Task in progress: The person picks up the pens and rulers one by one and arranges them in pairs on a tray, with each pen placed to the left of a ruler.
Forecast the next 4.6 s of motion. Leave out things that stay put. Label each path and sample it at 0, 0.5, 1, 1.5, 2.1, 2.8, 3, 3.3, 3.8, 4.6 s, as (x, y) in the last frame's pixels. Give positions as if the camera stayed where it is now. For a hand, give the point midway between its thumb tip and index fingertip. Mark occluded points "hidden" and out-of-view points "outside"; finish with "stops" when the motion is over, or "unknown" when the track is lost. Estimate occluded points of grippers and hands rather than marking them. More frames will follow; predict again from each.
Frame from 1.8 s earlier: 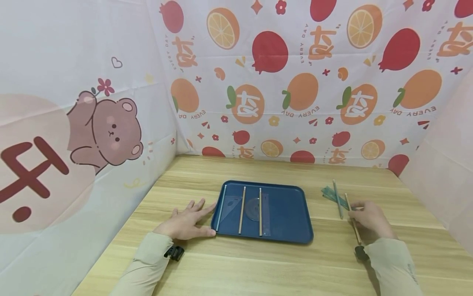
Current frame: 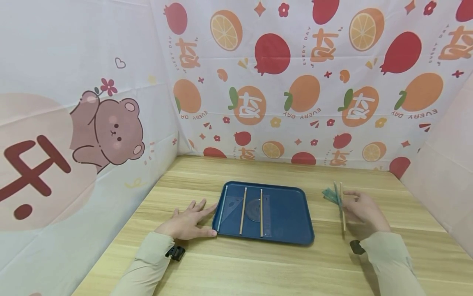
tan wooden pencil: (343, 209) (339, 204) (335, 202) (330, 200) (324, 201) (318, 201) (314, 201) (310, 204) (301, 206) (286, 209)
right hand: (333, 198) (329, 195) (323, 193) (318, 192) (313, 191) (306, 193) (303, 193) (298, 195) (288, 196) (271, 201)

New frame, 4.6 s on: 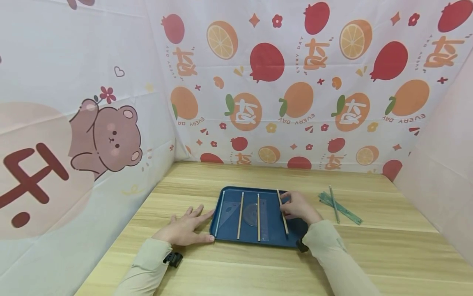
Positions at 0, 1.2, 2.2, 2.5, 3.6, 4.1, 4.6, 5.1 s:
tan wooden pencil: (283, 212) (271, 216) stops
right hand: (268, 205) (256, 209) (257, 210) (259, 208) (290, 199) (309, 198) (325, 198) (334, 206)

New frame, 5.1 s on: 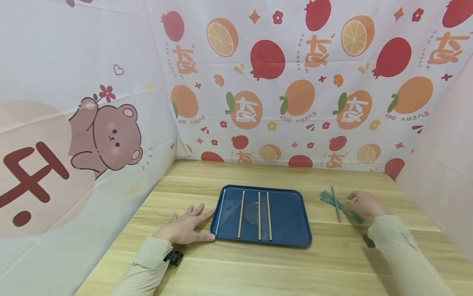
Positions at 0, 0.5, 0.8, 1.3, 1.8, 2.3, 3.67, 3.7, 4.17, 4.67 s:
right hand: (335, 205) (334, 209) (335, 210) (336, 211) (336, 211) (339, 212) (338, 209) (338, 210) (337, 212) (334, 216)

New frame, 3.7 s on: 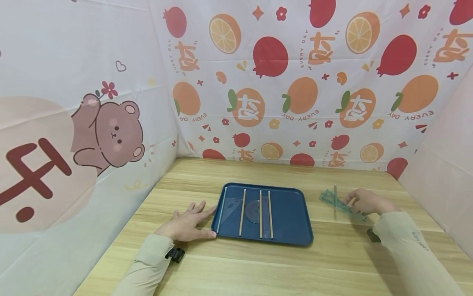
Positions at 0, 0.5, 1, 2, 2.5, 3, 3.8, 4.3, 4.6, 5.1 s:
green transparent straight ruler: (344, 209) (343, 211) (341, 213) (336, 218) (333, 219) (329, 218) (320, 211) (314, 209) (309, 207) (301, 208)
right hand: (340, 209) (338, 211) (335, 215) (331, 221) (326, 220) (322, 219) (311, 211) (305, 209) (301, 209) (293, 207)

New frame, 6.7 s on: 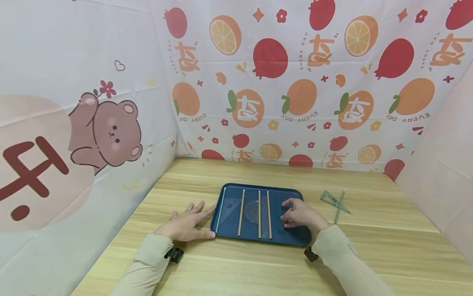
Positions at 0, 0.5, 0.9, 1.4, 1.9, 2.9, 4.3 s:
right hand: (270, 214) (268, 215) (267, 215) (266, 217) (267, 215) (291, 196) (330, 191)

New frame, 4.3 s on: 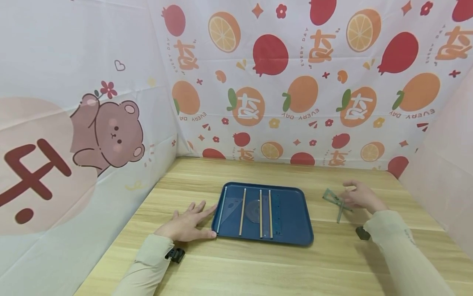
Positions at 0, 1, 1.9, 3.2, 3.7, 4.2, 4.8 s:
right hand: (332, 189) (335, 197) (336, 202) (336, 201) (334, 199) (332, 196) (324, 189)

